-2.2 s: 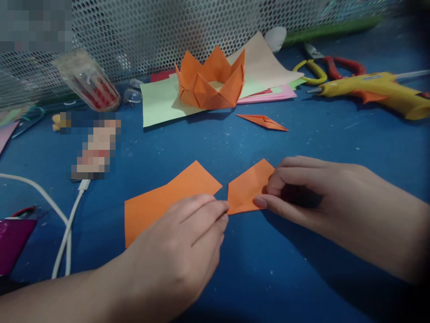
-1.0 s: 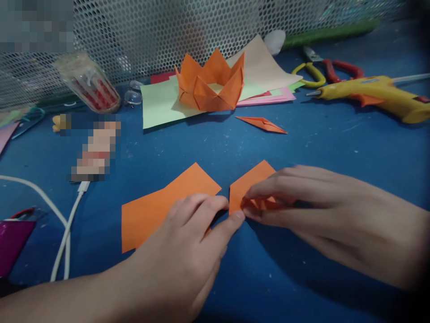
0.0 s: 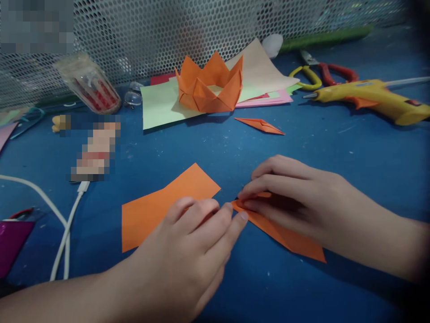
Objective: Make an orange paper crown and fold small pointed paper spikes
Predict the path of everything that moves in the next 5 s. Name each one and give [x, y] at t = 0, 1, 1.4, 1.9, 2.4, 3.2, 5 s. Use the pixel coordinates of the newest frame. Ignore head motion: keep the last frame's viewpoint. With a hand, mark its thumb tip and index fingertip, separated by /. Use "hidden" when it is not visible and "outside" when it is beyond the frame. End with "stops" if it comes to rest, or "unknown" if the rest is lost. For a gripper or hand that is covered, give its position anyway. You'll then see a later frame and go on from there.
folded orange paper spike: [277, 224] [281, 223] [280, 225] [288, 229] [289, 224] [291, 223] [264, 213]
left hand: [213, 239]/[246, 218] [222, 231]/[243, 212] [224, 233]/[243, 213] [229, 238]/[245, 215] [231, 234]/[250, 212] [256, 268]/[255, 215] [269, 316]/[267, 245]
right hand: [246, 197]/[239, 203] [264, 208]/[240, 221] [261, 206]/[251, 223] [283, 213]/[244, 220] [289, 210]/[262, 222] [300, 210]/[265, 225] [299, 218]/[273, 229]

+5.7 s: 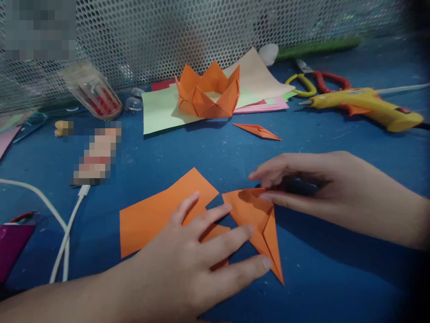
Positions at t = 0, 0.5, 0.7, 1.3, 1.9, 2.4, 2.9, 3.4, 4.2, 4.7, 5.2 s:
folded orange paper spike: [259, 223] [260, 225] [261, 222] [254, 225] [247, 207] [242, 205] [242, 208] [243, 210] [235, 203] stops
left hand: [252, 317]/[267, 261] [253, 296]/[262, 268] [249, 288]/[273, 288] [237, 247]/[247, 233] [230, 245]/[239, 233] [228, 244]/[243, 240] [222, 251]/[237, 242] [223, 246]/[237, 242] [223, 244]/[236, 234] [224, 243]/[235, 234] [220, 243]/[234, 236]
right hand: [252, 192]/[249, 185] [254, 211]/[233, 192] [258, 201]/[238, 196] [277, 258]/[277, 243] [280, 211]/[259, 221] [253, 222]/[263, 229] [250, 228]/[261, 230] [253, 235]/[265, 239] [243, 210]/[252, 222] [244, 206]/[251, 221] [257, 207]/[251, 218]

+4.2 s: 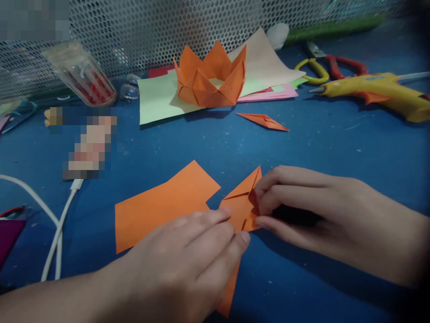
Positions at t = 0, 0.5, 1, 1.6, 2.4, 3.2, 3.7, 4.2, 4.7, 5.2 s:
folded orange paper spike: [245, 203] [243, 204] [243, 206] [264, 208] [279, 224] [289, 227] [292, 227] stops
left hand: [232, 259]/[246, 240] [234, 256]/[244, 239] [229, 257]/[242, 242] [230, 252]/[245, 220] [237, 255]/[253, 229] [235, 248]/[255, 236] [237, 246]/[259, 233] [239, 246]/[257, 233] [241, 248]/[257, 235] [241, 249]/[259, 230]
right hand: [255, 212]/[266, 226] [256, 207]/[264, 225] [271, 207]/[265, 222] [251, 211]/[235, 189] [261, 192]/[258, 201] [280, 188]/[264, 210] [284, 194]/[256, 212] [283, 201]/[248, 209] [288, 200]/[253, 209] [291, 197]/[254, 212]

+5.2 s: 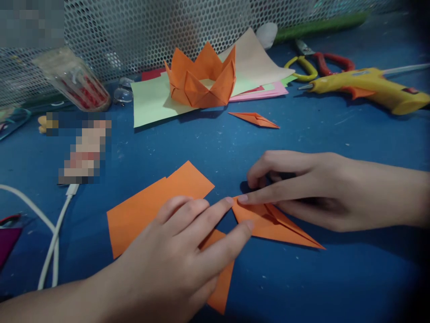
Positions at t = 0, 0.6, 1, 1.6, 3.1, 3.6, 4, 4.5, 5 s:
folded orange paper spike: [270, 222] [270, 221] [269, 223] [244, 207] [234, 197] [230, 201] [224, 201] [223, 199] [228, 199]
left hand: [220, 245]/[242, 227] [225, 247]/[241, 225] [224, 250]/[242, 226] [197, 239]/[231, 215] [208, 237]/[221, 208] [209, 248]/[213, 211] [212, 241]/[217, 222] [200, 246]/[211, 244] [208, 252]/[220, 228]
right hand: [268, 194]/[237, 209] [279, 194]/[248, 207] [272, 196]/[255, 205] [265, 210]/[261, 215] [253, 224]/[238, 233] [270, 247]/[228, 239] [232, 210]/[232, 227] [229, 197]/[236, 218] [230, 198]/[248, 219]

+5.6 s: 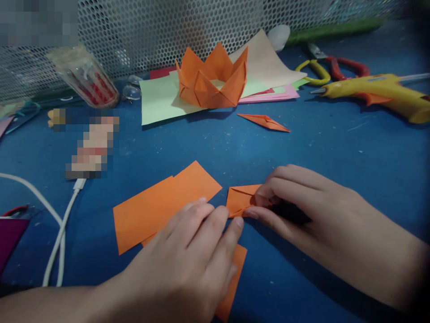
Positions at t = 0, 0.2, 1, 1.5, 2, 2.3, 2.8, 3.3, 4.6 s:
folded orange paper spike: [245, 198] [246, 197] [246, 198] [251, 199] [261, 206] [263, 206] [268, 217] [282, 228] [272, 223]
left hand: [227, 249]/[239, 220] [229, 245]/[234, 225] [220, 243]/[235, 224] [223, 229]/[228, 220] [251, 239]/[259, 197] [230, 246]/[243, 212] [221, 246]/[243, 215] [230, 250]/[252, 220] [218, 247]/[244, 214]
right hand: [249, 202]/[262, 216] [248, 197]/[264, 217] [252, 196]/[265, 216] [260, 199]/[246, 192] [260, 207]/[236, 186] [253, 199]/[234, 192] [253, 192]/[241, 201] [252, 193]/[257, 209] [273, 205]/[242, 211]

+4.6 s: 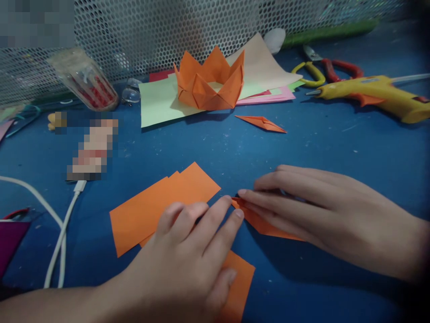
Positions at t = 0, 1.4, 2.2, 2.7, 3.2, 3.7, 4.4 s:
left hand: [214, 245]/[239, 214] [223, 244]/[239, 213] [218, 248]/[248, 216] [219, 246]/[250, 216] [227, 252]/[246, 215] [216, 246]/[238, 209] [254, 277]/[255, 284]

